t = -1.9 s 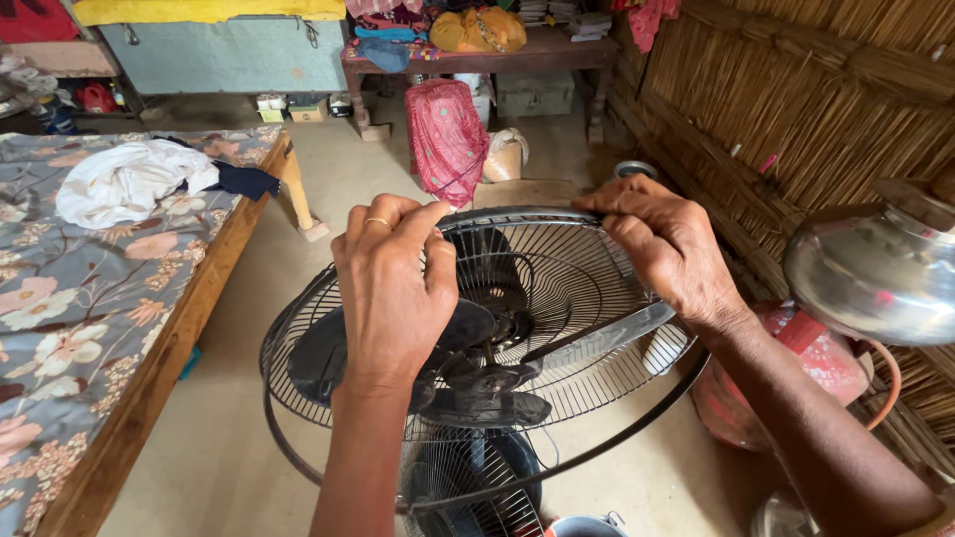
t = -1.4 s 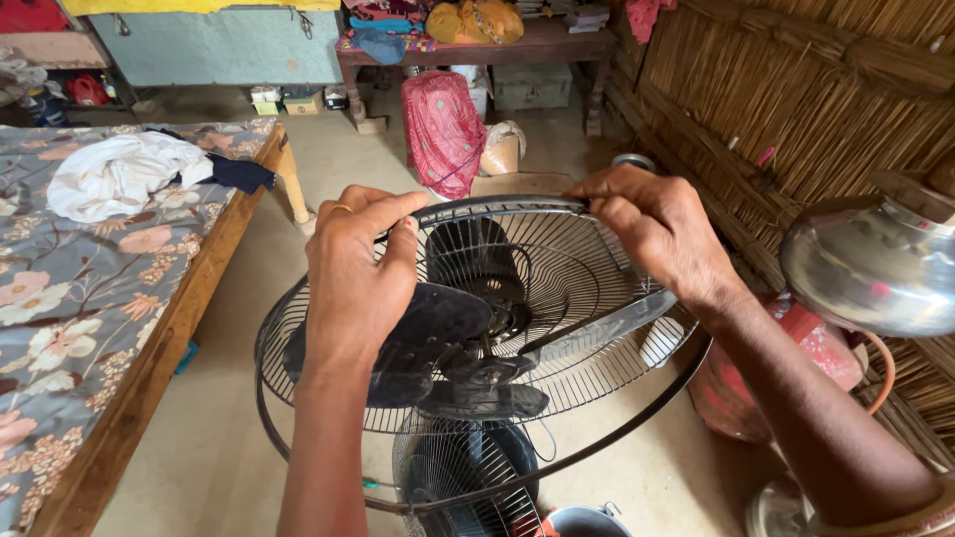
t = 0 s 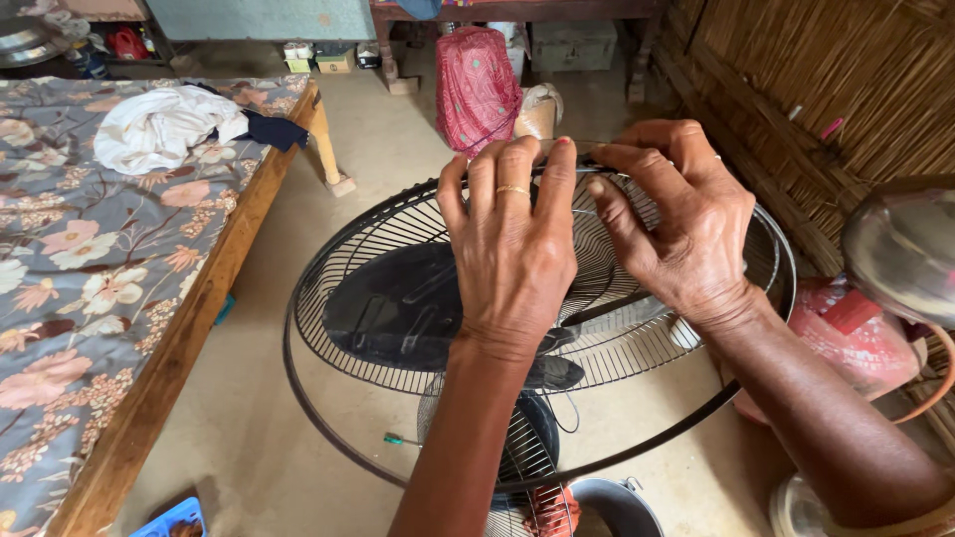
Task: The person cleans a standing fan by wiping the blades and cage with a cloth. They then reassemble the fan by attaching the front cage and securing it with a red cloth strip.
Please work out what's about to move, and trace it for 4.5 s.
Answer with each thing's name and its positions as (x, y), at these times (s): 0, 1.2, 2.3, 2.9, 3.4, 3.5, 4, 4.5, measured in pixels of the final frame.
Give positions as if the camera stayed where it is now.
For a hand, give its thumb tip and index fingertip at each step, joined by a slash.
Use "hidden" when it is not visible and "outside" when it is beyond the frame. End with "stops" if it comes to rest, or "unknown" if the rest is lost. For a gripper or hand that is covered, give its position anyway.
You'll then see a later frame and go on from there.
black fan rim ring: (582, 154) (555, 121) (562, 152) (497, 159) (433, 177) (420, 176) (383, 203) (362, 224)
black standing fan: (537, 291) (535, 283) (534, 286) (532, 290) (527, 295) (515, 298) (522, 297) (522, 278)
left hand: (560, 192)/(559, 143) (431, 194)/(452, 124) (455, 210)/(483, 155) (413, 203)/(431, 168) (403, 193)/(417, 169) (400, 199)/(415, 166) (356, 250)/(351, 209) (330, 290)/(328, 261)
right hand: (594, 185)/(606, 150) (658, 135)/(646, 91) (717, 169)/(673, 151) (565, 181)/(580, 146) (467, 199)/(461, 160) (449, 209)/(431, 164) (414, 204)/(402, 171) (400, 222)/(391, 196)

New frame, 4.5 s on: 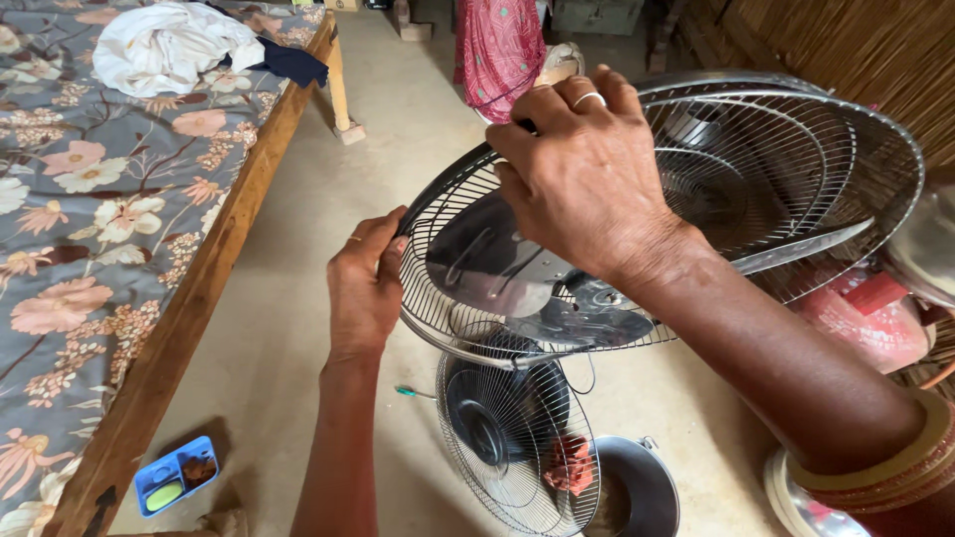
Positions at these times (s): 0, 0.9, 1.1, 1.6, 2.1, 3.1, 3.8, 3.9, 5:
black fan rim ring: (455, 170) (473, 152) (490, 144) (515, 131) (567, 128) (584, 120) (593, 128) (595, 124) (653, 115)
black standing fan: (627, 239) (623, 254) (629, 258) (642, 242) (622, 246) (609, 238) (599, 247) (600, 246) (608, 252)
left hand: (403, 240)/(403, 209) (439, 229)/(414, 167) (466, 211)/(455, 151) (492, 198)/(474, 125) (507, 173)/(508, 135) (513, 171)/(505, 124) (511, 165)/(497, 144) (520, 162)/(506, 136) (622, 141)/(611, 117)
right hand: (512, 169)/(505, 140) (539, 164)/(517, 105) (547, 162)/(527, 105) (564, 171)/(555, 94) (629, 140)/(639, 94) (658, 152)/(666, 94) (670, 151)/(676, 101) (664, 157)/(671, 100) (658, 147)/(657, 110)

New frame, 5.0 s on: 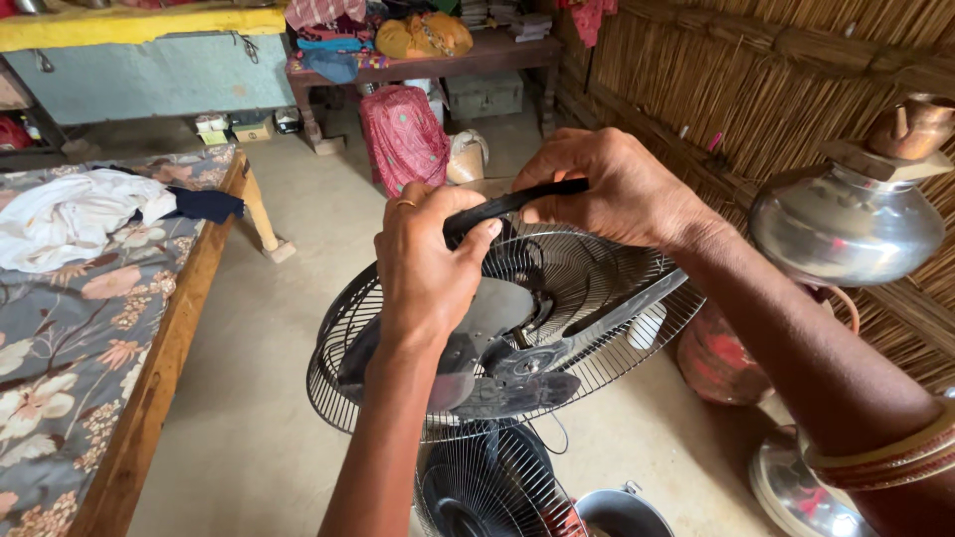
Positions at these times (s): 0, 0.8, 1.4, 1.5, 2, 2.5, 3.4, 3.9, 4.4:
black fan rim ring: (515, 197) (517, 209) (512, 199) (512, 204) (515, 211) (517, 205) (482, 183) stops
round wire front fan cage: (492, 488) (492, 488) (492, 488) (492, 488) (492, 488) (492, 488) (492, 488) (492, 488) (491, 513)
left hand: (495, 224)/(479, 206) (487, 231)/(482, 211) (496, 226)/(488, 193) (497, 227)/(491, 199) (495, 236)/(490, 203) (501, 228)/(493, 177) (538, 379)/(511, 339) (549, 452)/(531, 417) (545, 485)/(537, 454)
right hand: (524, 223)/(515, 193) (531, 232)/(525, 201) (524, 222)/(518, 190) (527, 224)/(517, 193) (525, 235)/(507, 181) (514, 232)/(505, 175) (532, 372)/(523, 333) (551, 441)/(540, 409) (551, 475)/(543, 455)

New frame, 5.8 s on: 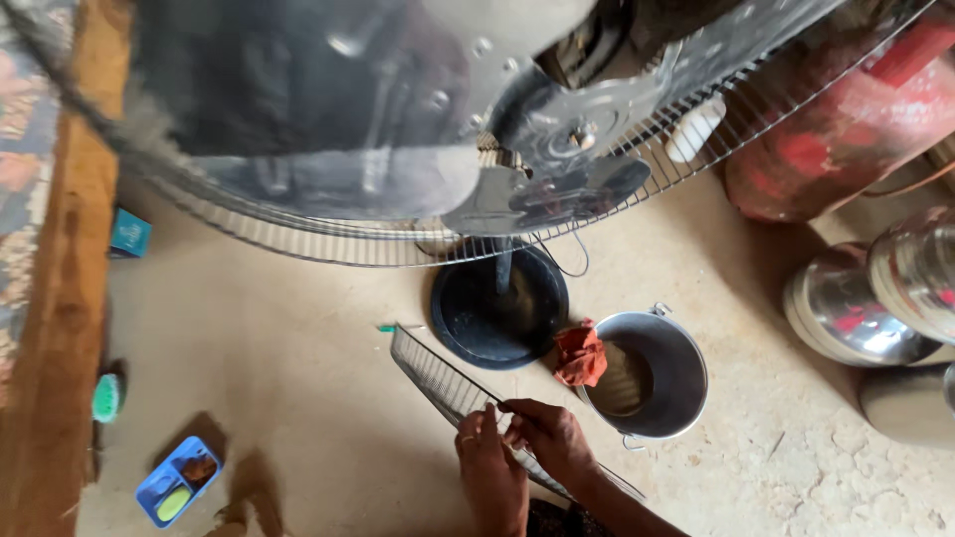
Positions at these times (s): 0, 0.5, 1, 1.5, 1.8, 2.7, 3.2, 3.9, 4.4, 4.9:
black fan rim ring: (164, 176) (164, 176) (164, 176) (164, 176) (164, 176) (164, 176) (164, 176) (164, 176) (164, 176) outside
round wire front fan cage: (477, 410) (551, 504) outside outside hidden hidden hidden outside hidden outside
left hand: (500, 443)/(489, 403) (522, 430)/(526, 399) (538, 388)/(523, 374) (566, 310)/(558, 303) (663, 222)/(653, 225) outside outside outside outside outside
right hand: (513, 416)/(498, 403) (545, 424)/(531, 430) (570, 375)/(563, 384) (608, 306)/(599, 328) (706, 213)/(721, 259) outside outside outside outside outside

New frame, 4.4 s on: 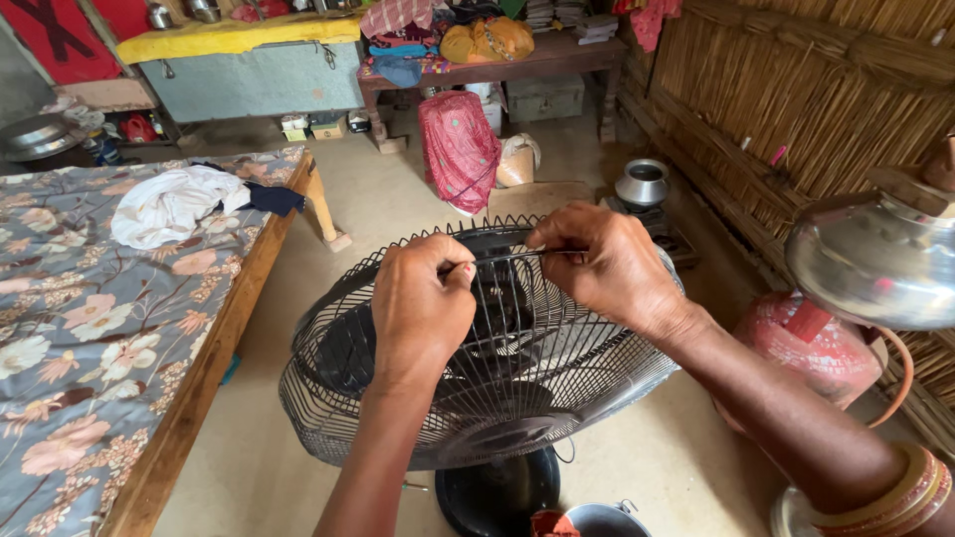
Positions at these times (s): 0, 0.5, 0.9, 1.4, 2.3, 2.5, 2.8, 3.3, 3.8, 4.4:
black fan rim ring: (485, 236) (487, 226) (498, 265) (396, 492) stops
round wire front fan cage: (485, 365) (482, 363) (483, 371) (486, 356) (493, 354) (496, 352) (495, 350) outside stops
left hand: (467, 267)/(468, 266) (466, 272)/(468, 264) (454, 277)/(463, 271) (455, 261)/(457, 256) (459, 246)/(457, 246) (464, 244)/(464, 242) (458, 245)/(462, 242) (446, 248)/(459, 224) (459, 246)/(467, 231) (474, 281)/(471, 227)
right hand: (551, 263)/(535, 243) (556, 262)/(537, 232) (535, 280)/(513, 230) (542, 258)/(523, 232) (549, 241)/(541, 229) (548, 239)/(536, 220) (549, 245)/(538, 226) (558, 223)/(535, 214) (531, 239)/(514, 216) (489, 274)/(483, 220)

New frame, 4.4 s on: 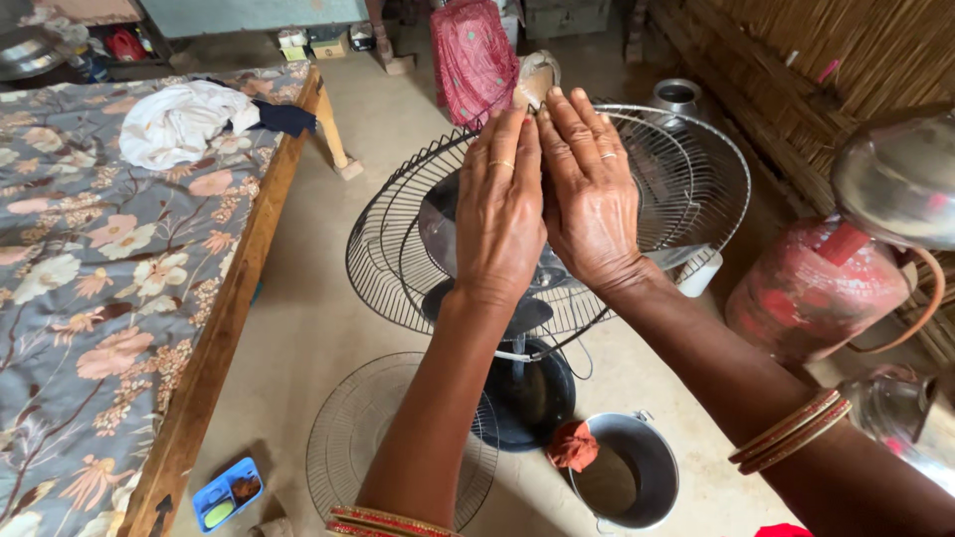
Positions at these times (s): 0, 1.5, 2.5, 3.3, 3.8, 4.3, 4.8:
left hand: (524, 177)/(527, 117) (500, 357)/(489, 305) (456, 478)/(441, 429) outside/(443, 502) outside/(460, 530) stops
right hand: (543, 168)/(543, 108) (508, 344)/(503, 302) (454, 468)/(448, 428) (449, 528)/(452, 499) outside/(463, 527) outside/(472, 528) outside/(475, 529)

